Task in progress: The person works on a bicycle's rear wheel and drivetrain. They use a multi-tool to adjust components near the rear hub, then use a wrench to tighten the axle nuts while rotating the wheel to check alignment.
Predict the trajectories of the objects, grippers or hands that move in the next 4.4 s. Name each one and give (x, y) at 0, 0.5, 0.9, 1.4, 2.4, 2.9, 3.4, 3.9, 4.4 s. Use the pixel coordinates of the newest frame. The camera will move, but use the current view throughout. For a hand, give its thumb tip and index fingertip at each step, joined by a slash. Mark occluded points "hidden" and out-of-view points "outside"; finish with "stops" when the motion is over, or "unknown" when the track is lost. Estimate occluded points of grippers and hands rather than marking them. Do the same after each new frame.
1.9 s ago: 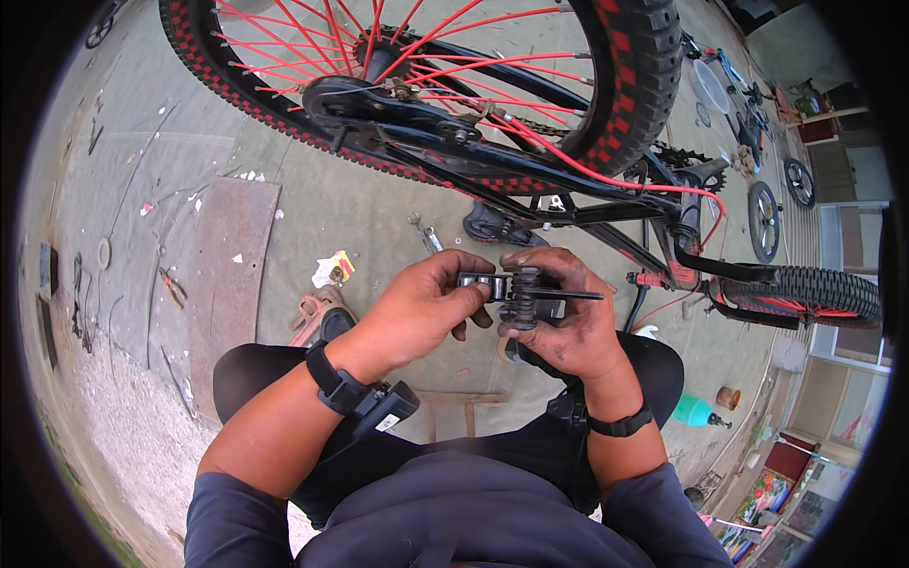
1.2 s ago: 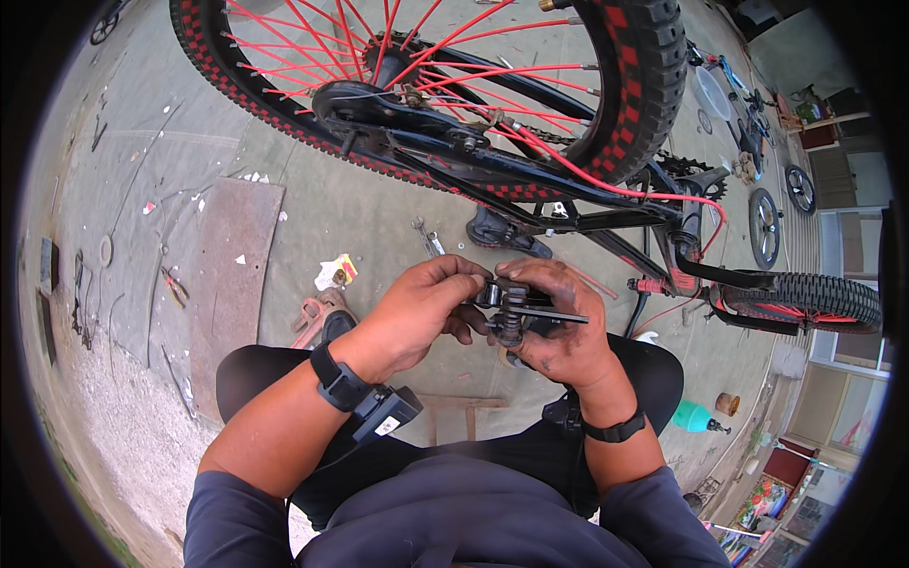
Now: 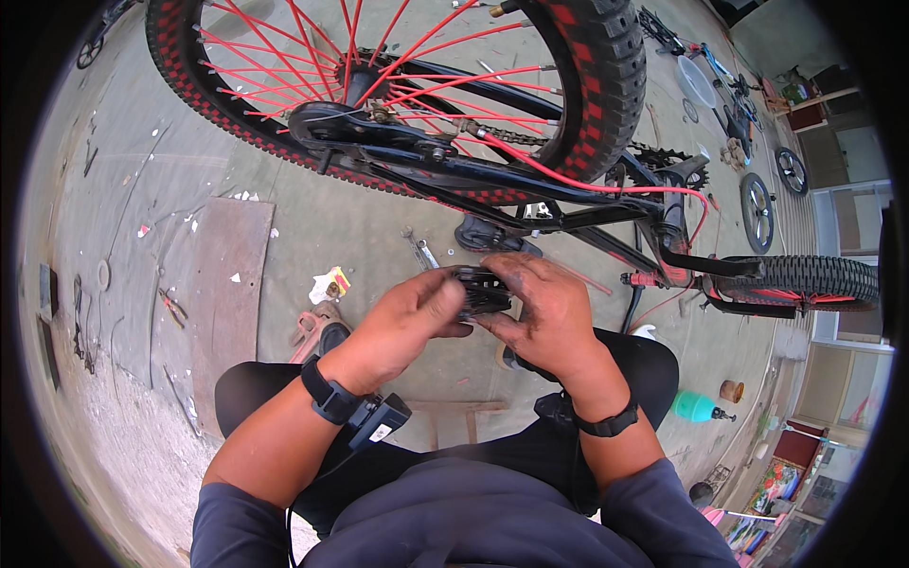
black folding multi-tool: (480, 291) (470, 289) (460, 265) (459, 263) (459, 266) (458, 275) (479, 298) (500, 309) (497, 317)
left hand: (457, 281)/(478, 278) (466, 308)/(472, 285) (444, 281)/(453, 257) (443, 275)/(456, 254) (456, 288)/(449, 251) (456, 294)/(447, 261) (470, 327)/(462, 268) (476, 312)/(448, 259) (482, 319)/(462, 266)
right hand: (491, 316)/(491, 263) (478, 313)/(480, 265) (519, 273)/(516, 248) (514, 275)/(509, 244) (531, 255)/(514, 248) (530, 261)/(512, 251) (493, 344)/(496, 259) (500, 349)/(515, 293) (493, 354)/(497, 309)

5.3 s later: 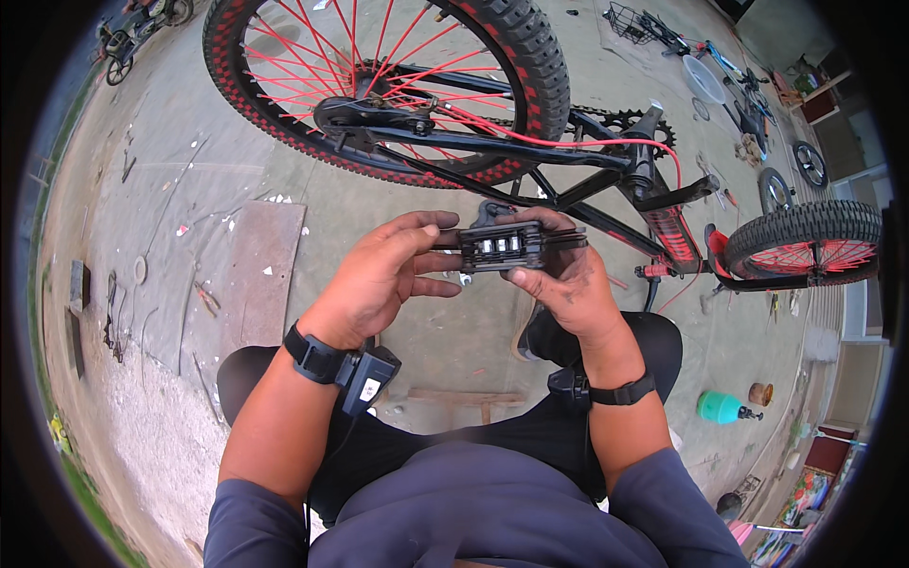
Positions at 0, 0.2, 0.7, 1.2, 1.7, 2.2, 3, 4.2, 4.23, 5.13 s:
black folding multi-tool: (503, 246) (508, 245) (496, 264) (494, 269) (489, 262) (487, 260) (437, 225) (403, 214) stops
left hand: (433, 229)/(457, 220) (426, 219)/(464, 219) (463, 252)/(480, 242) (471, 261)/(477, 234) (478, 286)/(473, 238) (455, 254)/(445, 240) (400, 203)/(434, 194) (369, 168)/(429, 182) stops
right hand: (509, 275)/(517, 216) (526, 271)/(522, 211) (505, 295)/(504, 230) (496, 289)/(493, 233) (501, 259)/(497, 236) (501, 249)/(494, 238) (515, 245)/(470, 233) (439, 174)/(443, 122) (439, 170)/(442, 119) (446, 147)/(434, 120)

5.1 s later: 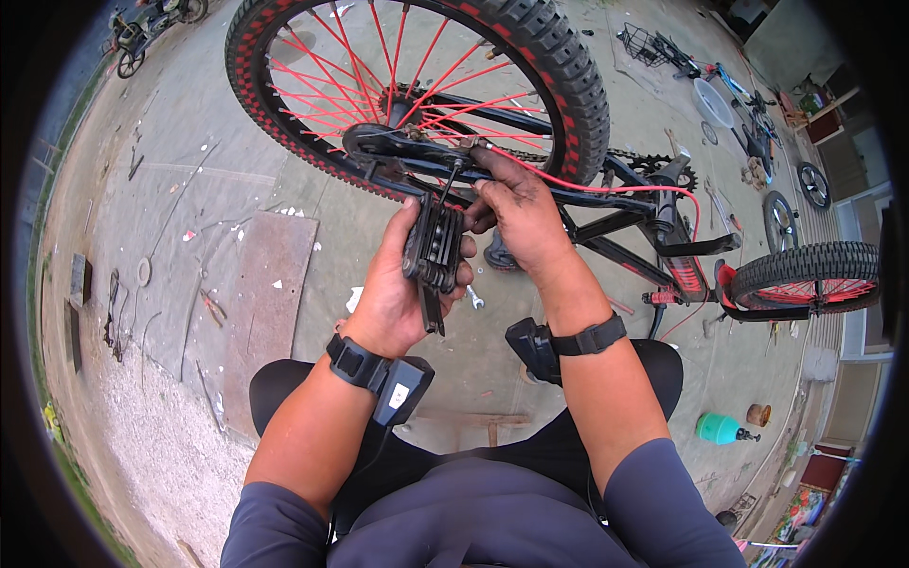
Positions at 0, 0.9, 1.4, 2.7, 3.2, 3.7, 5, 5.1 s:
black folding multi-tool: (435, 246) (430, 244) (440, 249) (448, 258) (444, 254) (437, 245) (434, 263) (425, 260)
left hand: (403, 199)/(459, 220) (406, 201)/(465, 216) (408, 200)/(464, 221) (437, 210)/(459, 230) (424, 199)/(468, 220) (409, 197)/(467, 212) (409, 211)/(461, 233) (401, 209)/(455, 232)
right hand: (478, 183)/(465, 152) (479, 183)/(467, 153) (481, 186)/(466, 153) (482, 186)/(469, 156) (480, 184)/(468, 153) (480, 184)/(469, 153) (474, 195)/(465, 153) (485, 208)/(477, 159)

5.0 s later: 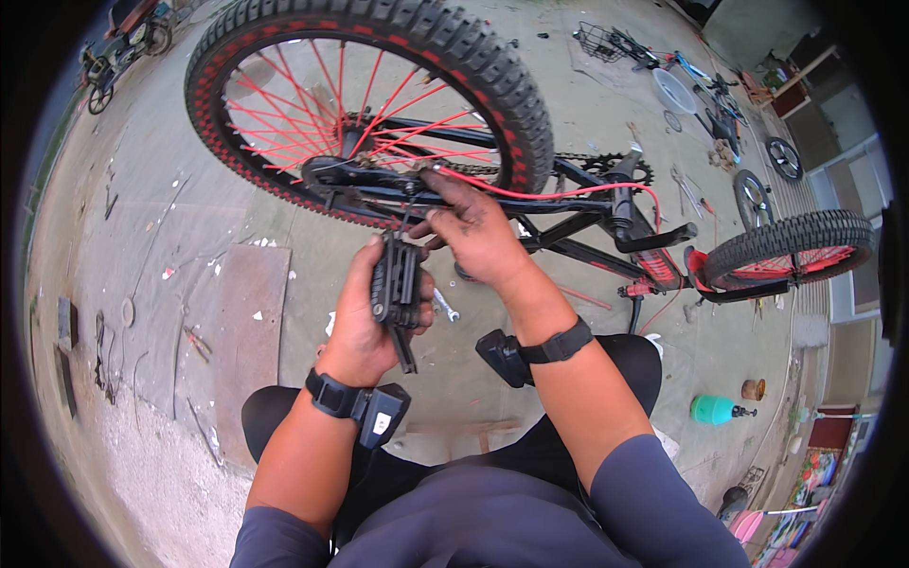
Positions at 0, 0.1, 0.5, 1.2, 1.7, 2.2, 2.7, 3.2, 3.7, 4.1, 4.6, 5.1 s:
left hand: (369, 237)/(422, 253) (362, 236)/(416, 253) (355, 239)/(410, 255) (370, 235)/(422, 255) (374, 236)/(426, 254) (379, 235)/(429, 253) (381, 236)/(430, 255) (381, 238)/(429, 255) (382, 238)/(431, 256) (389, 238)/(438, 256) (392, 238)/(441, 257) unknown
right hand: (432, 214)/(419, 174) (442, 226)/(431, 179) (702, 239)/(676, 202) (624, 146)/(602, 159) (616, 138)/(600, 153) (631, 138)/(619, 144) (643, 165)/(637, 159) (649, 187)/(646, 182) (633, 203)/(625, 191) (639, 186)/(634, 169) (643, 184)/(644, 177) (646, 185)/(646, 177)

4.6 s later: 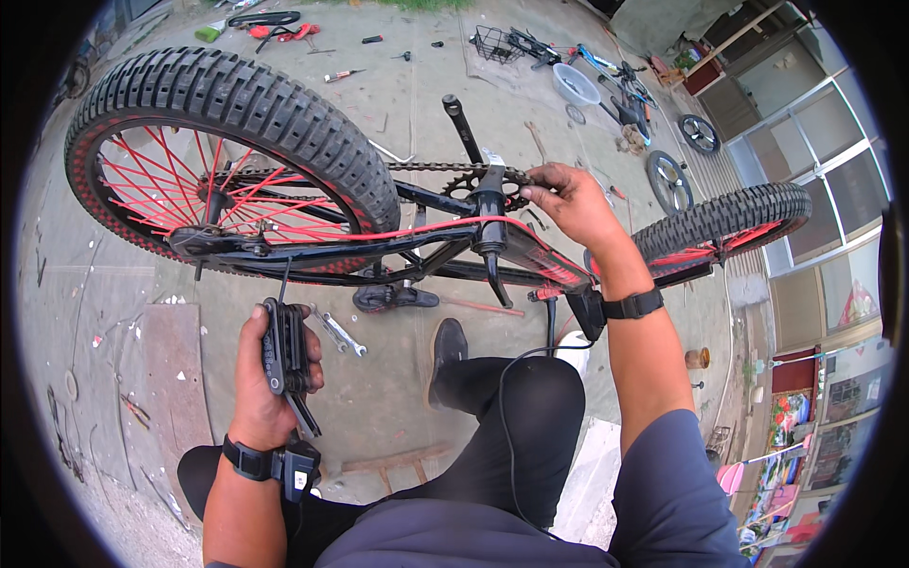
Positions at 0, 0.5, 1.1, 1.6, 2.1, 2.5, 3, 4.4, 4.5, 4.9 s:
black folding multi-tool: (284, 348) (284, 349) (284, 350) (290, 351) (294, 354) (288, 357) (287, 357) (246, 349) stops
bicycle chain: (433, 166) (437, 166) (436, 173) (442, 173) (466, 171) (472, 168) (473, 165) (428, 170) stops
black bicycle crankset with chainring: (486, 187) (488, 188) (487, 190) (492, 191) (502, 188) (505, 187) (507, 186) (487, 188) stops
right hand: (523, 194)/(524, 186) (526, 194)/(527, 185) (527, 205)/(528, 195) (527, 200)/(530, 188) (534, 196)/(531, 189) (531, 202)/(540, 203) (530, 204)/(534, 202) (296, 290)/(295, 238) (293, 281)/(295, 229) (288, 267)/(290, 226)

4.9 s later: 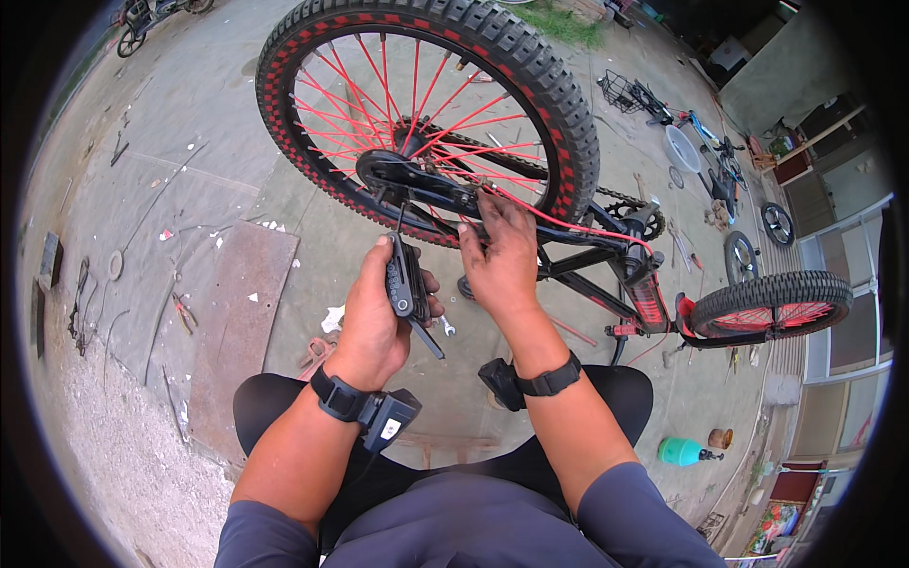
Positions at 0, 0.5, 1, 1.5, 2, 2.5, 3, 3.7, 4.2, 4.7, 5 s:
black folding multi-tool: (408, 280) (407, 280) (408, 240) (428, 242) (504, 303) (519, 322) stops
right hand: (468, 227)/(482, 194) (471, 219)/(480, 193) (470, 221)/(479, 194) (478, 227)/(487, 198) (525, 275)/(510, 270) (546, 299)/(530, 294) (539, 309)/(522, 301) stops

